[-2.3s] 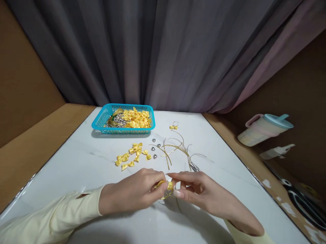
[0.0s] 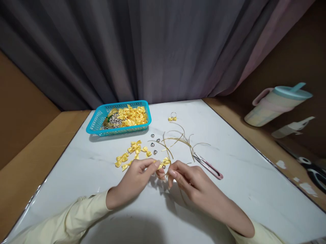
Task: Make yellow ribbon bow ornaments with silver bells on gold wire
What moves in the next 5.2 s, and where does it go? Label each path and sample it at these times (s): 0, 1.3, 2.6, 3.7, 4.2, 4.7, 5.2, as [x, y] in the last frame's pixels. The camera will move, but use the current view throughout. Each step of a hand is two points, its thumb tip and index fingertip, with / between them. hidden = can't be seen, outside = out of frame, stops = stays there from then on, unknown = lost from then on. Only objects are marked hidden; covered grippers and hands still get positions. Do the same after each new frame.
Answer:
left hand: [160, 161]/[162, 177] [159, 162]/[157, 179] [159, 159]/[157, 177] [156, 156]/[154, 171] stops
right hand: [169, 170]/[168, 182] [166, 171]/[169, 185] [168, 175]/[165, 186] [164, 169]/[164, 187] [167, 169]/[159, 179] [167, 171]/[161, 183] [166, 172]/[160, 184]

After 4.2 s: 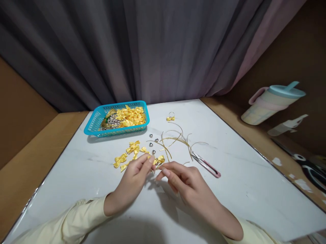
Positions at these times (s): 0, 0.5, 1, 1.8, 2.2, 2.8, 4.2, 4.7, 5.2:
right hand: [165, 169]/[158, 179] [165, 170]/[159, 183] [164, 171]/[158, 184] [164, 171]/[158, 182] [163, 169]/[161, 185] [163, 175]/[156, 178] [162, 172]/[158, 185] [163, 172]/[158, 184] [163, 173]/[160, 182]

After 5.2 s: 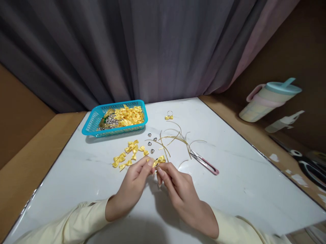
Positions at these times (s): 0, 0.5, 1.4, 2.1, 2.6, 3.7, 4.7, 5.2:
yellow ribbon bow with silver bell on gold wire loop: [158, 162] [159, 163] [155, 158] [161, 167] [165, 183] [167, 194] [163, 188] [163, 210]
left hand: [152, 159]/[150, 173] [153, 164]/[153, 179] [148, 159]/[147, 175] [156, 164]/[150, 178] [161, 175]/[151, 188] [163, 185]/[154, 199] [160, 191]/[155, 199] [159, 206]/[146, 216]
right hand: [161, 172]/[158, 181] [158, 168]/[160, 184] [155, 171]/[156, 181] [165, 164]/[167, 156] [164, 170]/[166, 158] [198, 143]/[196, 147] [166, 186]/[163, 185] [158, 181]/[157, 190]

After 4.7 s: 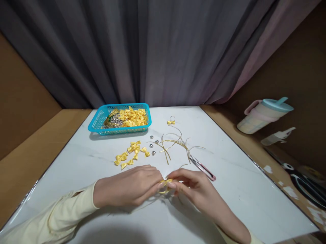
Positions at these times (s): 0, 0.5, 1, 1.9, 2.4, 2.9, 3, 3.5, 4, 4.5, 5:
yellow ribbon bow with silver bell on gold wire loop: [165, 185] [166, 203] [160, 189] [170, 177] [165, 172] [167, 178] [167, 178] [170, 187] [168, 196] [166, 179] [164, 172]
left hand: [163, 186]/[158, 195] [163, 198]/[151, 206] [160, 183]/[148, 194] [167, 180]/[161, 197] [164, 175]/[156, 188] [164, 182]/[157, 192] [163, 182]/[158, 193] [167, 192]/[162, 205] [168, 198]/[163, 209] [162, 184]/[160, 196] [162, 175]/[159, 186]
right hand: [168, 183]/[165, 182] [162, 177]/[160, 187] [224, 152]/[223, 142] [165, 185]/[165, 198] [172, 182]/[172, 182] [179, 183]/[181, 193] [182, 185]/[186, 202] [174, 164]/[177, 178] [167, 189]/[172, 207] [181, 183]/[187, 203] [184, 177]/[181, 190]

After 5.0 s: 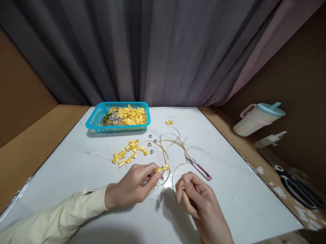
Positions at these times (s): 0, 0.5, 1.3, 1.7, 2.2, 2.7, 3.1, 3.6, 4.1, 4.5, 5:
yellow ribbon bow with silver bell on gold wire loop: [163, 170] [160, 164] [159, 162] [161, 167] [161, 167] [162, 167] [163, 168] [163, 165] [163, 166] [165, 180] [168, 184]
left hand: [160, 173]/[157, 183] [158, 167]/[155, 178] [157, 165]/[156, 176] [158, 171]/[156, 182] [159, 174]/[160, 184] [159, 176]/[162, 185] [163, 178]/[162, 188] [163, 170]/[159, 181] [164, 169]/[158, 183] [167, 181]/[158, 193] [167, 189]/[158, 199]
right hand: [182, 175]/[178, 187] [165, 194]/[157, 182] [190, 202]/[182, 220] [164, 185]/[170, 196] [166, 186]/[163, 190] [167, 184]/[169, 194] [168, 183]/[172, 193] [167, 182]/[172, 190] [168, 179]/[174, 185] [174, 173]/[178, 161] [185, 149]/[197, 141]

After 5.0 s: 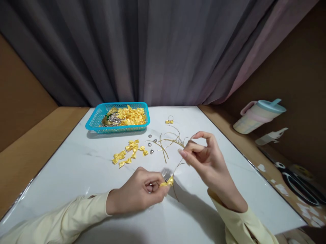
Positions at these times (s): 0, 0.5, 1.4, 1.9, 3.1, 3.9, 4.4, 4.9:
yellow ribbon bow with silver bell on gold wire loop: [167, 183] [167, 194] [170, 184] [166, 183] [161, 181] [160, 168] stops
pink-handled thread snips: [199, 167] [199, 167] [199, 167] [199, 167] [200, 162] [174, 177] [172, 178] [169, 177]
left hand: [166, 189]/[158, 199] [165, 200]/[152, 204] [171, 181]/[165, 195] [167, 169]/[160, 186] [166, 168]/[163, 175] [163, 161]/[161, 166] stops
right hand: [184, 148]/[195, 140] [204, 126]/[218, 118] [186, 144]/[189, 160] [172, 190]/[162, 170] [205, 166]/[202, 170] [173, 182]/[170, 171] [169, 180]/[165, 169] [169, 181]/[167, 165]

